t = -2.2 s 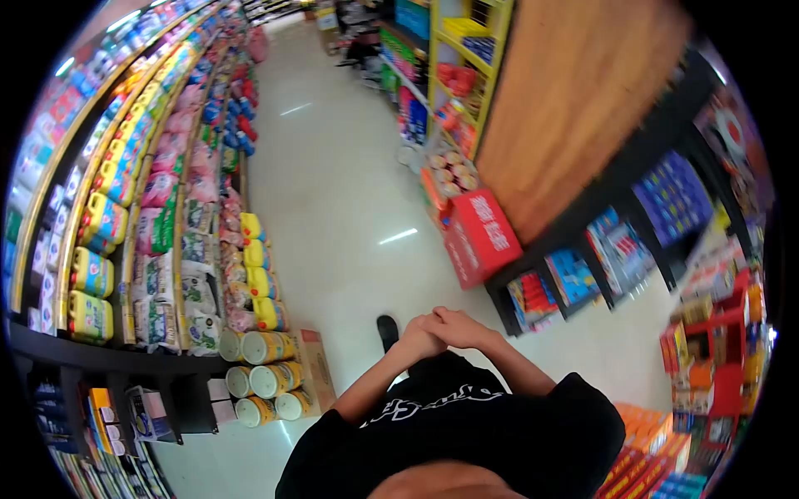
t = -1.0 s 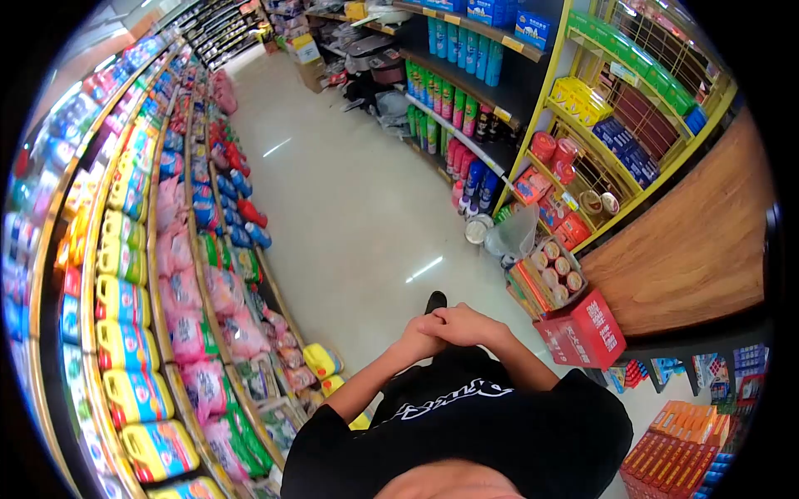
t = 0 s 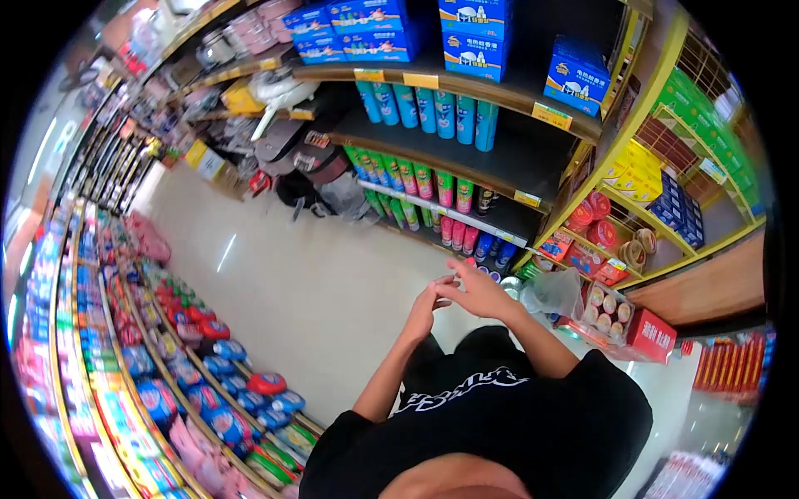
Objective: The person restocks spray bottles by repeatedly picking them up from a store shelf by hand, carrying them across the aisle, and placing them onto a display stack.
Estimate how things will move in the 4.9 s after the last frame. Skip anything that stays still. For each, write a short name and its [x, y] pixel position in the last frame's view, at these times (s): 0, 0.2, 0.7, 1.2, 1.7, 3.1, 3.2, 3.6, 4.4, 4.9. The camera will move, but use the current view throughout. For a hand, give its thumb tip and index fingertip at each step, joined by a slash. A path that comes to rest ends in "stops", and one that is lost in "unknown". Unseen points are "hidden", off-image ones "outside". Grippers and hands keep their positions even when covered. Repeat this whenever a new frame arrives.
teal and blue spray bottle: [486, 126] [486, 126] [489, 132] [492, 139] [495, 146] [658, 460] [666, 467] [698, 458] hidden hidden
left hand: [432, 283]/[451, 276] [440, 217]/[465, 223] [492, 126]/[483, 122] [486, 119]/[487, 122] [474, 171]/[480, 141] [635, 481]/[666, 457] [646, 485]/[674, 465] [685, 478]/[701, 458] unknown
right hand: [441, 290]/[452, 260] [446, 227]/[457, 210] [485, 119]/[492, 119] [483, 112]/[494, 109] [479, 135]/[509, 137] [660, 456]/[667, 468] [668, 461]/[673, 474] [700, 456]/[701, 464] unknown

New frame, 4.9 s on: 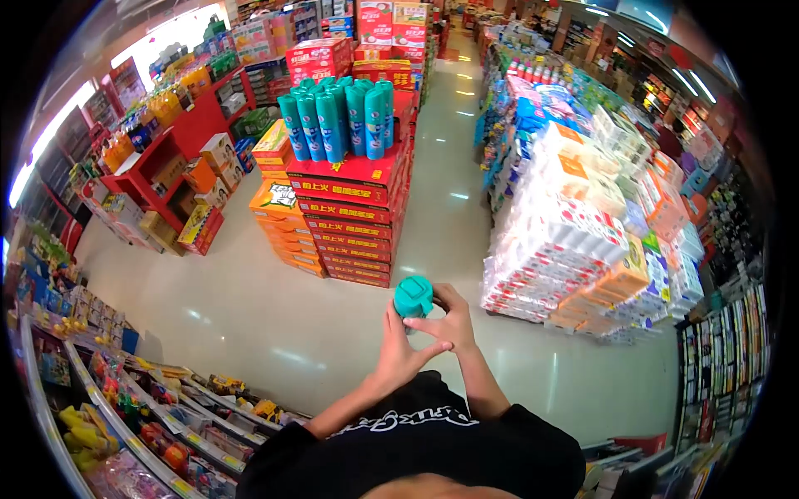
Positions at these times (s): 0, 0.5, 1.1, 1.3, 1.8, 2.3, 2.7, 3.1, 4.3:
teal and blue spray bottle: [413, 298] [367, 169] [347, 122] [348, 126] [343, 116] [356, 121] [356, 121] [356, 121] hidden
left hand: [450, 348]/[398, 293] [398, 199]/[349, 163] [363, 139]/[331, 121] unknown
right hand: [410, 322]/[420, 285] [363, 179]/[374, 153] [343, 127]/[352, 111] [346, 130]/[354, 113] [353, 117]/[355, 104] [366, 140]/[359, 135] [365, 237]/[350, 237] [444, 442]/[425, 450] unknown

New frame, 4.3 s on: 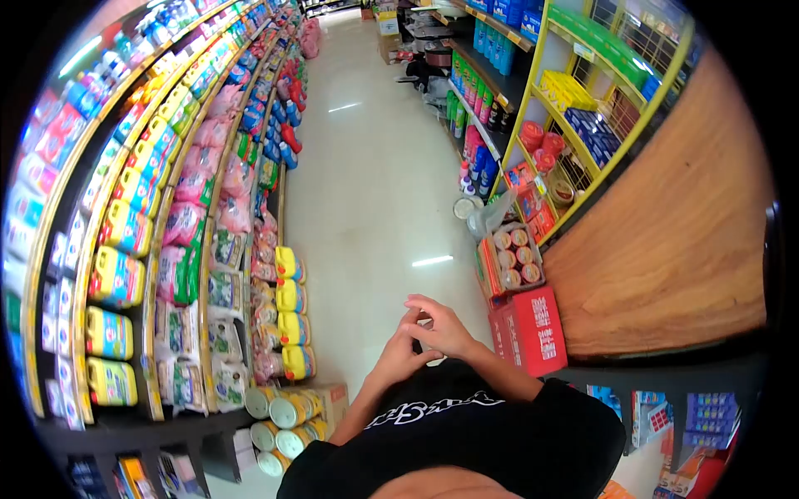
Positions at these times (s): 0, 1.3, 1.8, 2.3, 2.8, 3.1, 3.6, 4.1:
teal and blue spray bottle: [507, 57] [507, 57] [507, 57] [502, 57] [496, 56] [474, 57] [425, 101] [416, 176]
left hand: [440, 354]/[422, 305] [418, 76]/[423, 74] [466, 43]/[471, 40] [498, 44]/[503, 47] [477, 44]/[494, 41] [449, 50]/[470, 41] [401, 83]/[430, 87] [396, 145]/[428, 168]
right hand: [407, 327]/[407, 303] [413, 66]/[418, 69] [473, 47]/[486, 51] [509, 49]/[518, 52] [489, 46]/[500, 50] [465, 42]/[475, 50] [418, 78]/[423, 91] [415, 150]/[416, 173]

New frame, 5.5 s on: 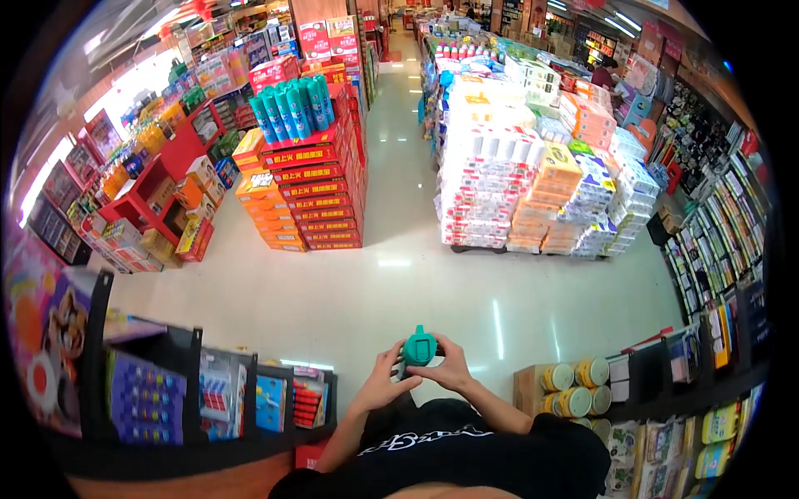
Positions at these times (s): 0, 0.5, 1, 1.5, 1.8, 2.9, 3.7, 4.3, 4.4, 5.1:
teal and blue spray bottle: [419, 349] [390, 194] [348, 117] [314, 93] [309, 90] [310, 92] hidden hidden hidden hidden
left hand: [420, 381]/[399, 339] [398, 222]/[379, 202] [360, 142]/[340, 140] [330, 110]/[312, 110] [322, 107]/[306, 110] [333, 122]/[317, 132] [397, 285]/[394, 320] [443, 498]/outside outside outside
right hand: [411, 369]/[420, 336] [387, 217]/[396, 201] [348, 133]/[351, 119] [321, 109]/[321, 97] [313, 106]/[314, 95] [317, 129]/[312, 127] [405, 319]/[396, 324] outside outside outside

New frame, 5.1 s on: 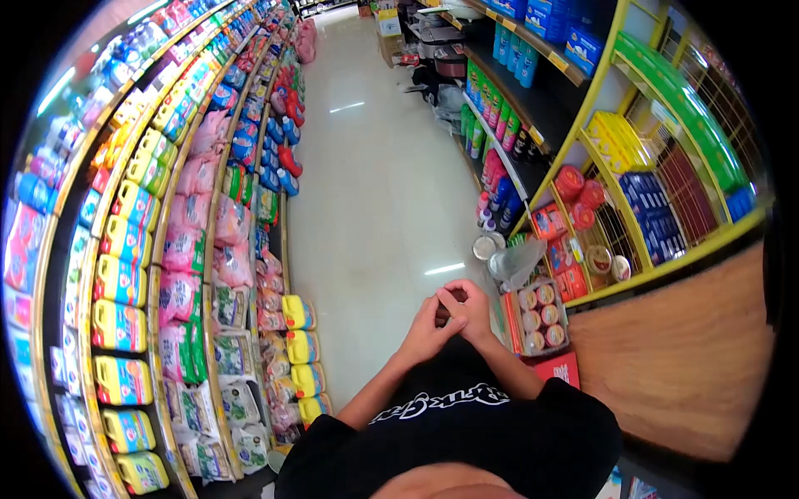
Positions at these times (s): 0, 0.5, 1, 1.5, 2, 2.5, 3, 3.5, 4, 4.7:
teal and blue spray bottle: [528, 69] [528, 69] [528, 69] [528, 69] [523, 64] [517, 59] [478, 90] [433, 165] [435, 334] outside
left hand: [464, 320]/[451, 297] [429, 161]/[419, 158] [439, 88]/[440, 85] [491, 58]/[495, 62] [522, 54]/[527, 57] [494, 50]/[512, 50] [437, 82]/[472, 77] [391, 134]/[442, 155] [396, 276]/[455, 333] outside
right hand: [441, 293]/[446, 289] [405, 154]/[410, 153] [429, 78]/[441, 76] [490, 53]/[506, 56] [537, 60]/[545, 64] [510, 44]/[526, 48] [466, 69]/[480, 75] [426, 136]/[428, 161] [440, 304]/[431, 346] outside

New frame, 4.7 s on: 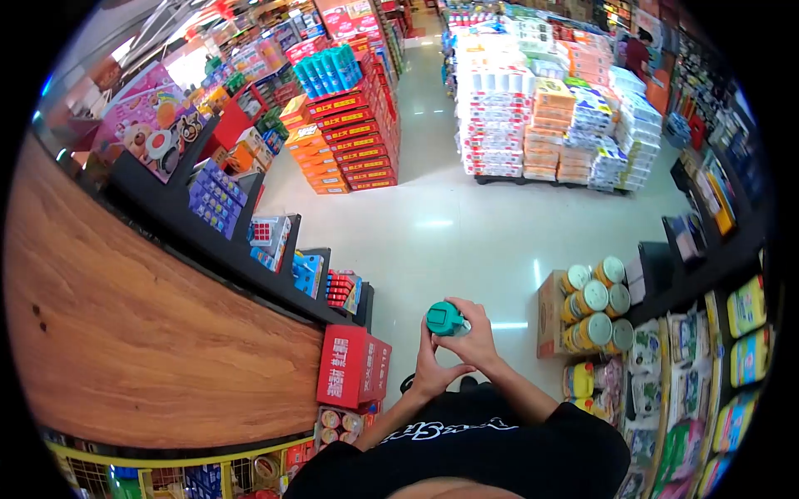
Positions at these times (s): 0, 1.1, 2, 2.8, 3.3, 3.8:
teal and blue spray bottle: [443, 319] [378, 111] [357, 60] [349, 61] stops
left hand: [476, 368]/[433, 313] [393, 120]/[371, 116] [370, 67]/[352, 70] [365, 60]/[349, 72] [375, 64]/[353, 72] [375, 80]/[352, 94]
right hand: [437, 339]/[447, 302] [372, 108]/[378, 97] [350, 55]/[354, 49] [347, 57]/[348, 51] [357, 66]/[357, 60] [354, 90]/[347, 91]

